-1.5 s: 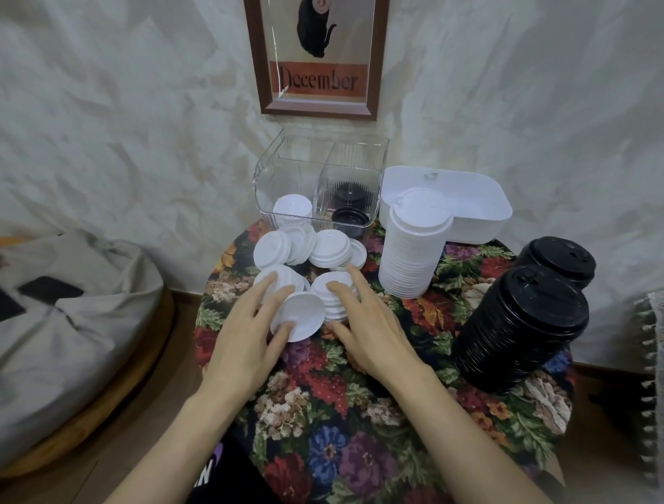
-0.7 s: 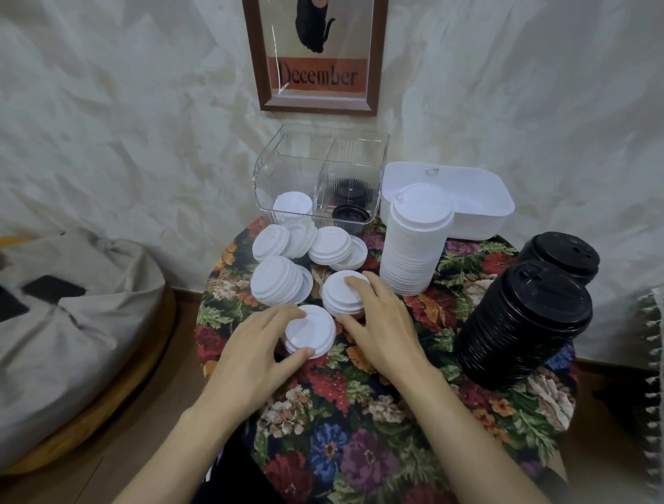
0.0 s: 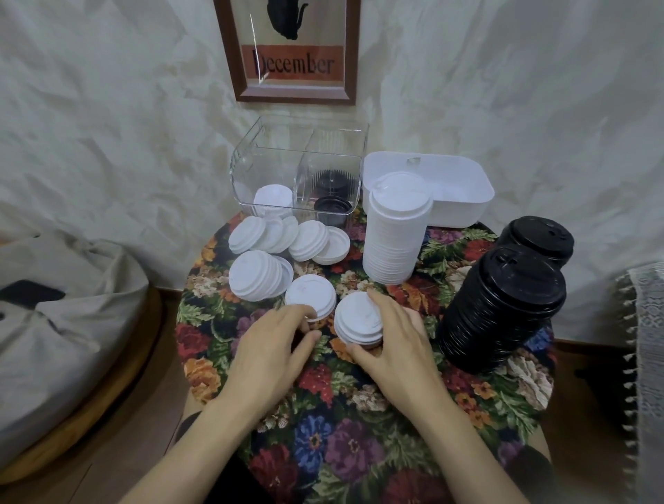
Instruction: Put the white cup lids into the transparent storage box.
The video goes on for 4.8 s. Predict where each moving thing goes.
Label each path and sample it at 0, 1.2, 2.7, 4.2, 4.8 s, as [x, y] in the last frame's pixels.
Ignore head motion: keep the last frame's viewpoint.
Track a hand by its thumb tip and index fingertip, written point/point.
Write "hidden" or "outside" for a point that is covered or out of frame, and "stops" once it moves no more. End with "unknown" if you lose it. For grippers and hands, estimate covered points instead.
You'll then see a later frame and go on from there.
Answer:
stack of white cup lids: [359, 318] [347, 352] [344, 353] [346, 362] [345, 360]
small stack of white cup lids: [310, 297] [309, 298] [312, 298] [346, 345] [345, 346]
left hand: [317, 331]/[312, 317] [337, 381]/[333, 319] [318, 322]/[307, 281] [353, 377]/[340, 310] [349, 373]/[339, 311]
right hand: [348, 339]/[368, 289] [342, 383]/[349, 312] [338, 378]/[353, 307] [353, 368]/[357, 317] [346, 381]/[355, 310]

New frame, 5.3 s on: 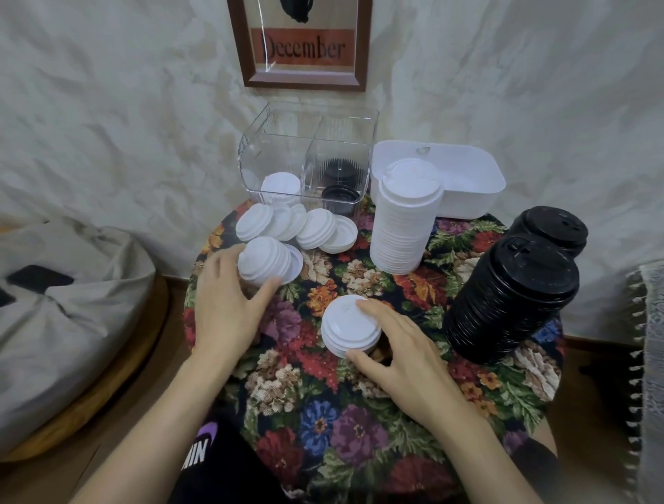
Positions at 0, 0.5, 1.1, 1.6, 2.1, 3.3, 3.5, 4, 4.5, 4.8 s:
small stack of white cup lids: [262, 260] [291, 268] [350, 313] stops
few nested white cup lids: hidden hidden [282, 271] [282, 271] [282, 271] [282, 271] [282, 271] [282, 271] [285, 270] [308, 270]
left hand: [275, 278]/[247, 251] [309, 290]/[282, 247] [356, 343]/[338, 279] [357, 351]/[338, 277] [353, 351]/[333, 277] [349, 347]/[340, 285] [343, 336]/[342, 286] [347, 335]/[342, 284] [305, 287]/[271, 239] [327, 291]/[320, 246]
right hand: [351, 350]/[355, 302] [352, 350]/[357, 302] [352, 350]/[377, 283] [358, 336]/[371, 284] [348, 348]/[363, 283] [357, 329]/[363, 283] [357, 328]/[364, 284] [353, 336]/[364, 280] [349, 346]/[359, 289] [349, 346]/[362, 287]

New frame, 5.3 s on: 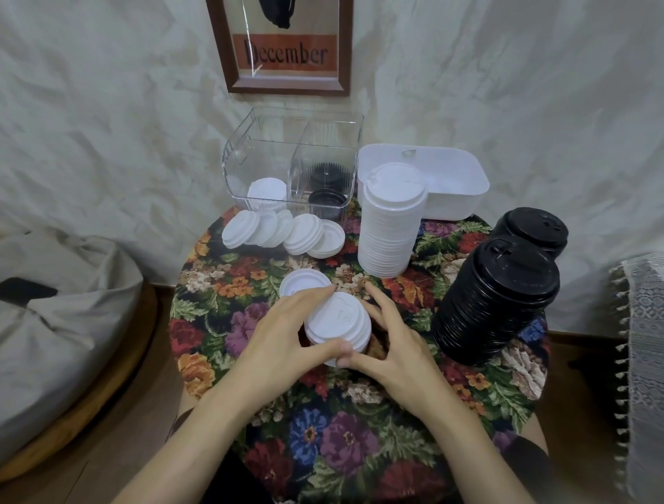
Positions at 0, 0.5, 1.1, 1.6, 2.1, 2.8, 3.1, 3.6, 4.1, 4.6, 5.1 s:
stack of white cup lids: [341, 351] [341, 343] [341, 343] [340, 343] [340, 342] [339, 337] [339, 336] [340, 343] stops
single white cup lid: [304, 285] [304, 285] [304, 285] [304, 285] [304, 285] [306, 287] [300, 278] [331, 296] [337, 315] stops
left hand: [351, 346]/[336, 285] [348, 341]/[337, 285] [343, 350]/[333, 291] [341, 342]/[334, 289] [342, 340]/[336, 288] [305, 315]/[307, 291] [293, 286]/[295, 287] [308, 290]/[316, 273] [324, 302]/[326, 291] [327, 301]/[324, 304] [333, 302]/[341, 291]
right hand: [334, 359]/[365, 277] [341, 351]/[356, 288] [352, 335]/[358, 293] [351, 339]/[358, 289] [343, 340]/[345, 294] [337, 346]/[349, 288] [332, 349]/[349, 289] [331, 354]/[350, 287] [330, 358]/[348, 289] [337, 347]/[351, 284] [340, 344]/[355, 284]

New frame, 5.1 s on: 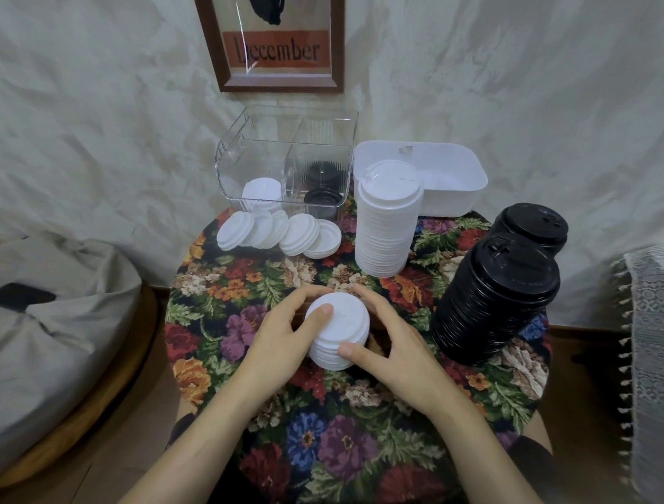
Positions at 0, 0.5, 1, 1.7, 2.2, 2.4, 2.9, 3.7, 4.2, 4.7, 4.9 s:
small stack of white cup lids: [299, 234] [299, 234] [299, 234] [299, 234] [299, 234] [299, 234] [299, 234] [299, 234] [301, 232] [307, 233] [314, 241]
few nested white cup lids: [326, 239] [326, 239] [326, 239] [326, 239] [326, 239] [326, 239] [326, 239] [326, 239] [326, 239] [330, 240] [340, 243]
left hand: [328, 304]/[337, 293] [332, 307]/[340, 287] [340, 366]/[324, 279] [348, 359]/[330, 294] [346, 358]/[333, 293] [327, 319]/[330, 280] [339, 338]/[333, 284] [337, 344]/[330, 286] [311, 259]/[306, 234] [303, 254]/[303, 233] [307, 255]/[310, 241]
right hand: [336, 347]/[351, 285] [340, 343]/[351, 285] [339, 344]/[348, 288] [337, 329]/[346, 286] [338, 333]/[348, 285] [337, 331]/[349, 282] [348, 335]/[353, 288] [335, 348]/[345, 290] stops

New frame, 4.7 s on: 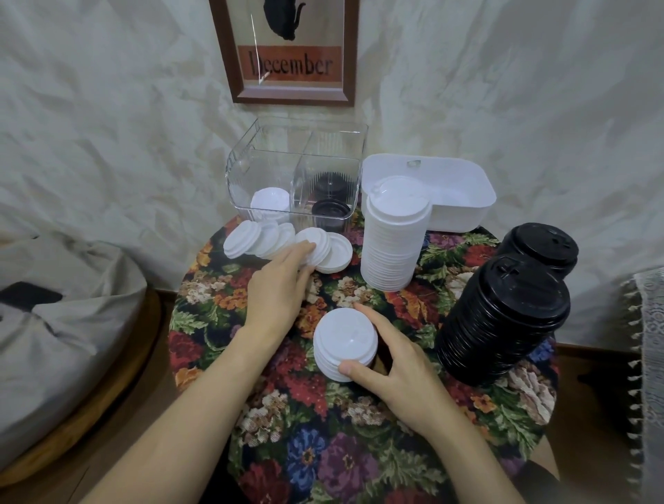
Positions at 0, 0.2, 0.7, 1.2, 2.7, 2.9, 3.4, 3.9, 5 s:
small stack of white cup lids: [313, 245] [321, 254] [319, 257] [339, 315] [349, 333] stops
left hand: [310, 265]/[309, 244] [313, 266]/[317, 253] [336, 267]/[307, 232] [345, 336]/[340, 280] [349, 366]/[345, 290] [343, 361]/[337, 299] [349, 374]/[342, 294] [346, 375]/[338, 294] [352, 380]/[336, 306]
right hand: [339, 364]/[354, 302] [339, 365]/[356, 301] [339, 363]/[356, 301] [340, 361]/[356, 297] [357, 351]/[361, 300] [357, 354]/[361, 304] [350, 353]/[362, 297] [344, 360]/[355, 300] [338, 358]/[356, 297]

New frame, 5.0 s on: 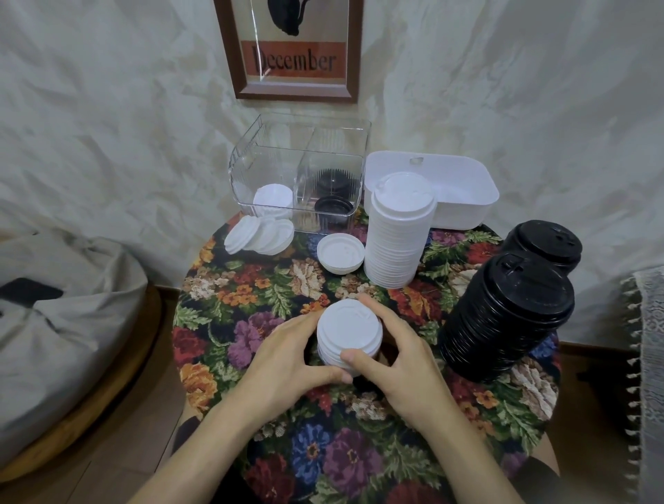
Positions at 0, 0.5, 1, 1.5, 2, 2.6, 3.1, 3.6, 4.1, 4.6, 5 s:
few nested white cup lids: [340, 253] [340, 253] [340, 253] [332, 258] [327, 273] [334, 294] [336, 302] [353, 319] stops
left hand: [357, 375]/[340, 302] [354, 378]/[332, 287] [314, 290]/[326, 262] [327, 273]/[324, 271] [298, 275]/[310, 260] [306, 280]/[322, 269] [336, 319]/[329, 272] [356, 347]/[349, 282] [362, 360]/[346, 286] [365, 366]/[349, 291] [364, 373]/[349, 296]
right hand: [343, 354]/[360, 293] [339, 361]/[366, 289] [344, 356]/[361, 299] [344, 356]/[363, 300] [345, 356]/[364, 299] [346, 356]/[366, 298] [345, 356]/[366, 296] [343, 361]/[370, 289] [363, 334]/[366, 290] [343, 347]/[357, 281] [341, 352]/[361, 281]

